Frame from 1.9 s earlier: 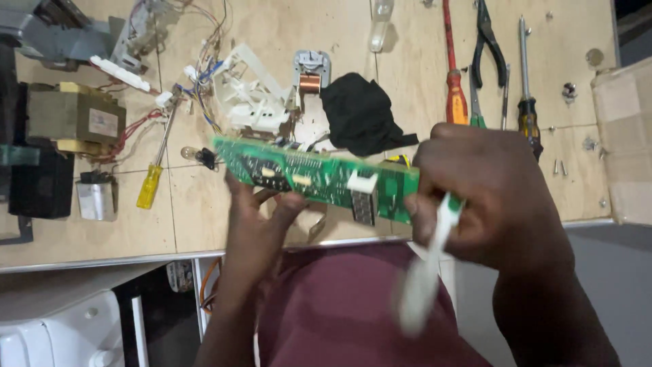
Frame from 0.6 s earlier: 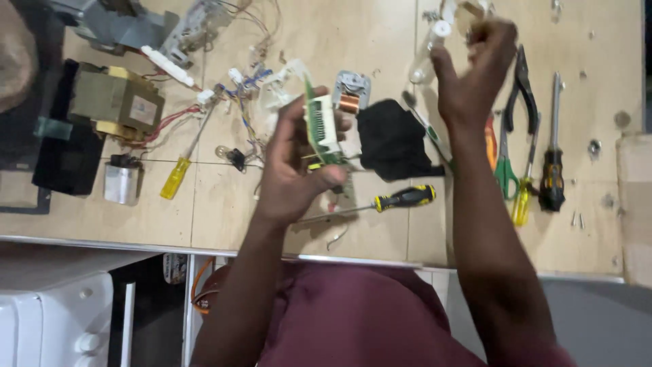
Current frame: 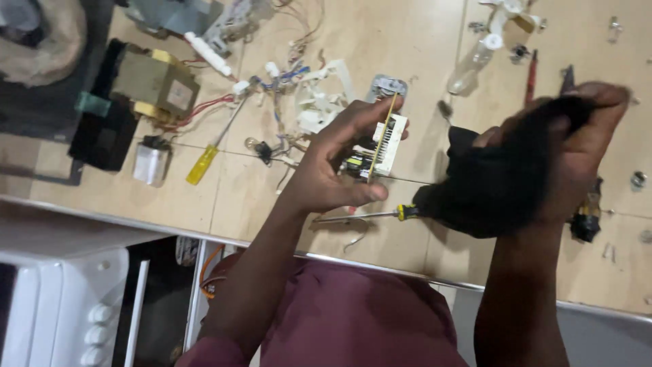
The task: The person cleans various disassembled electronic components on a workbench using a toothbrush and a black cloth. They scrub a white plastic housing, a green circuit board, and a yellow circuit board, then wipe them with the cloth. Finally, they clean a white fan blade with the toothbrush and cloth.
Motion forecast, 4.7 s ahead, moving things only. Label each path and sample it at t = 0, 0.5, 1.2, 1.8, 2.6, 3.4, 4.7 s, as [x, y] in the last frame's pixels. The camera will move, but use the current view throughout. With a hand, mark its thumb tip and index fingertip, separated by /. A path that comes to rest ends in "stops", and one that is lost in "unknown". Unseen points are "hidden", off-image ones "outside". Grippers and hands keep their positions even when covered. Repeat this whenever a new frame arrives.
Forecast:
green and yellow circuit board: [383, 143] [394, 153] [397, 159] [398, 165] [386, 150] [371, 147] [411, 97]
black cloth: [499, 173] [421, 188] [433, 187] [432, 190] [437, 187] [448, 170] [441, 179]
left hand: [384, 192]/[388, 98] [393, 202]/[404, 112] [384, 217]/[411, 124] [382, 215]/[420, 134] [371, 109]/[419, 139] [365, 93]/[420, 119] [358, 122]/[421, 75]
right hand: [574, 116]/[558, 105] [411, 167]/[419, 139] [421, 182]/[414, 165] [440, 168]/[423, 156] [438, 89]/[425, 84] [491, 132]/[482, 118] [452, 173]/[440, 141]

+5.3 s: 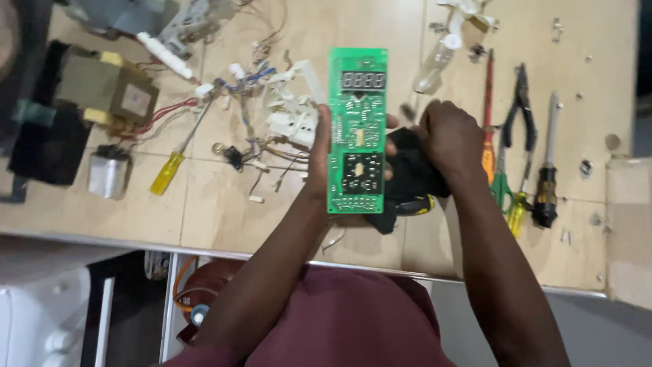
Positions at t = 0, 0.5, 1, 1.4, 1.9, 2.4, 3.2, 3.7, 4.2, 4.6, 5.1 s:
green and yellow circuit board: [358, 131] [374, 135] [394, 161] [389, 155] [384, 149] [391, 137] [403, 119] [409, 128] [396, 124] [397, 119] [399, 114]
green and white toothbrush: [418, 124] [468, 135] [432, 132] [430, 149] [430, 133] [441, 165] [437, 175] [387, 214] [424, 189] [427, 200] [400, 213]
left hand: [320, 105]/[391, 116] [336, 108]/[399, 112] [359, 117]/[417, 137] [354, 119]/[412, 129] [353, 116]/[408, 136] [361, 105]/[395, 98] [375, 83]/[402, 79] [374, 95]/[385, 74] [373, 75]/[414, 79] [364, 68]/[407, 64] [391, 93]/[400, 73]
right hand: [417, 130]/[430, 122] [480, 132]/[484, 127] [445, 127]/[435, 125] [431, 145]/[425, 142] [425, 156]/[421, 154] [449, 164]/[442, 166] [439, 185]/[433, 187] [402, 193]/[401, 192] [426, 198]/[421, 195] [422, 209]/[414, 205] [388, 222]/[419, 165]

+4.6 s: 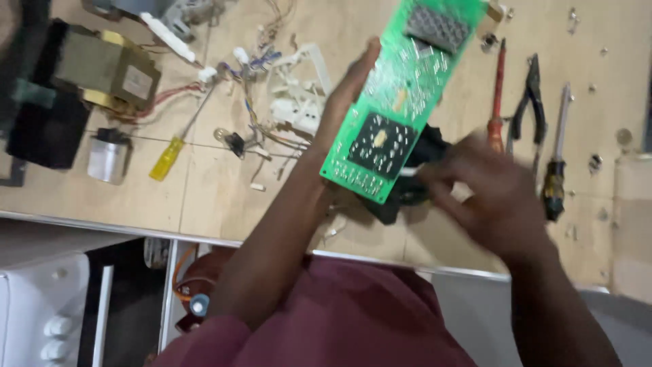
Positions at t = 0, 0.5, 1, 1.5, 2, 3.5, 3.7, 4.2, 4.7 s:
green and yellow circuit board: [402, 97] [406, 90] [430, 90] [446, 112] [431, 98] [373, 168] [374, 165] [368, 167] [368, 164]
green and white toothbrush: [433, 178] [409, 187] [462, 177] [571, 132] [545, 101] [519, 94] [505, 85] [509, 93] [457, 90]
left hand: [371, 39]/[415, 39] [400, 65]/[407, 48] [404, 130]/[413, 105] [417, 176]/[429, 126] [333, 98]/[377, 82] [407, 130]/[367, 85] [402, 131]/[357, 83] [410, 148]/[400, 122] [415, 159]/[403, 138]
right hand: [424, 192]/[417, 187] [390, 203]/[424, 146] [440, 167]/[438, 152] [532, 118]/[527, 111] [523, 88]/[519, 88] [492, 103]/[492, 85] [480, 97]/[478, 91] [485, 94]/[499, 92] [452, 85]/[435, 93]

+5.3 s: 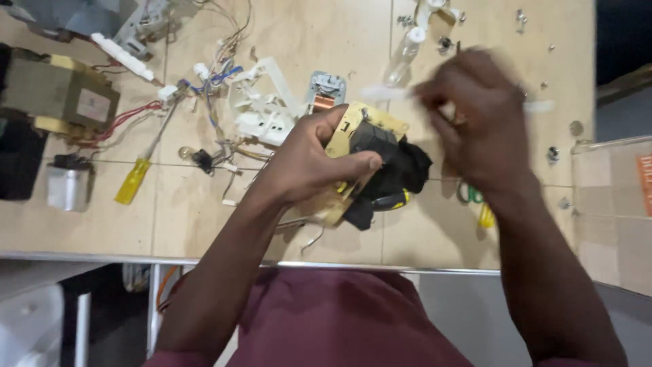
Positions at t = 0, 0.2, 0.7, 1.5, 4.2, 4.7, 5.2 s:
green and yellow circuit board: [354, 163] [353, 164] [351, 115] [353, 183] hidden [339, 124] [341, 120]
green and white toothbrush: [443, 97] [427, 124] [485, 125] [433, 150] [354, 160] [356, 157] [366, 212]
left hand: [379, 159]/[358, 111] [382, 161]/[385, 126] [372, 144]/[363, 96] [323, 122]/[350, 93] unknown
right hand: [412, 95]/[418, 98] [422, 117]/[416, 115] [466, 136]/[451, 131] [434, 145]/[436, 135] [358, 152]/[357, 157] [353, 165]/[362, 177] [371, 205]/[372, 206]

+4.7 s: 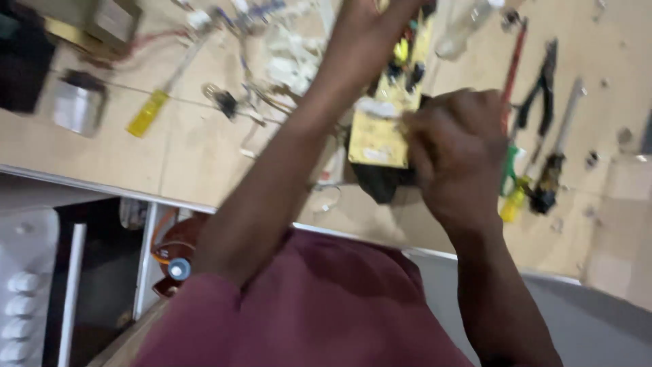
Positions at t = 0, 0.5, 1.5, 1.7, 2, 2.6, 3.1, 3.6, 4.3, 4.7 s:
green and yellow circuit board: [392, 82] [397, 77] [408, 68] [420, 67] [427, 50] [432, 71] [429, 83] [413, 64] [424, 88] [414, 85]
green and white toothbrush: [413, 118] [407, 183] [516, 133] [488, 162] [471, 174] [498, 156] [532, 147] [493, 177] [462, 145] [451, 179]
right hand: [407, 128]/[414, 142] [413, 176]/[415, 178] [502, 145]/[501, 133] [454, 153]/[444, 125] [442, 146]/[441, 138] [511, 104]/[514, 104] [557, 94]/[557, 95] [506, 138]/[512, 133] [496, 91]/[498, 96] [448, 186]/[459, 143]

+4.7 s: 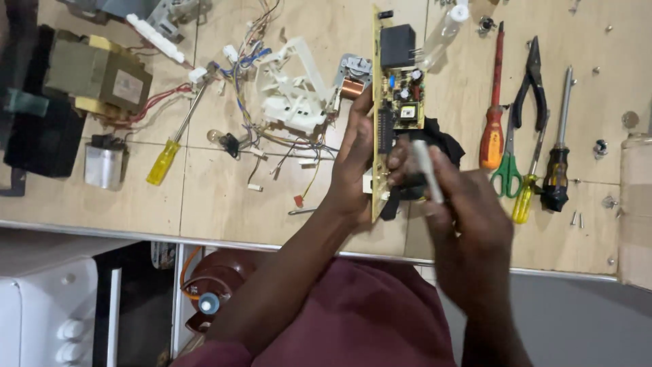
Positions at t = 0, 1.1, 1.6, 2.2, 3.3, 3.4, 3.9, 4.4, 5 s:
green and yellow circuit board: [389, 112] [363, 92] [337, 59] [417, 99] [373, 85] [384, 80] [509, 49] outside outside
green and white toothbrush: [436, 194] [388, 187] [366, 151] [529, 43] [417, 159] stops
left hand: [367, 120]/[378, 87] [321, 98]/[387, 98] [314, 75]/[377, 55] [387, 105]/[449, 114] [357, 95]/[368, 68] [392, 97]/[379, 65] [510, 101]/[483, 52] outside outside
right hand: [435, 200]/[439, 159] [362, 224]/[375, 169] [371, 182]/[360, 131] [540, 56]/[515, 34] [443, 144]/[435, 121] [436, 144]/[455, 91] [482, 113]/[534, 38] outside outside

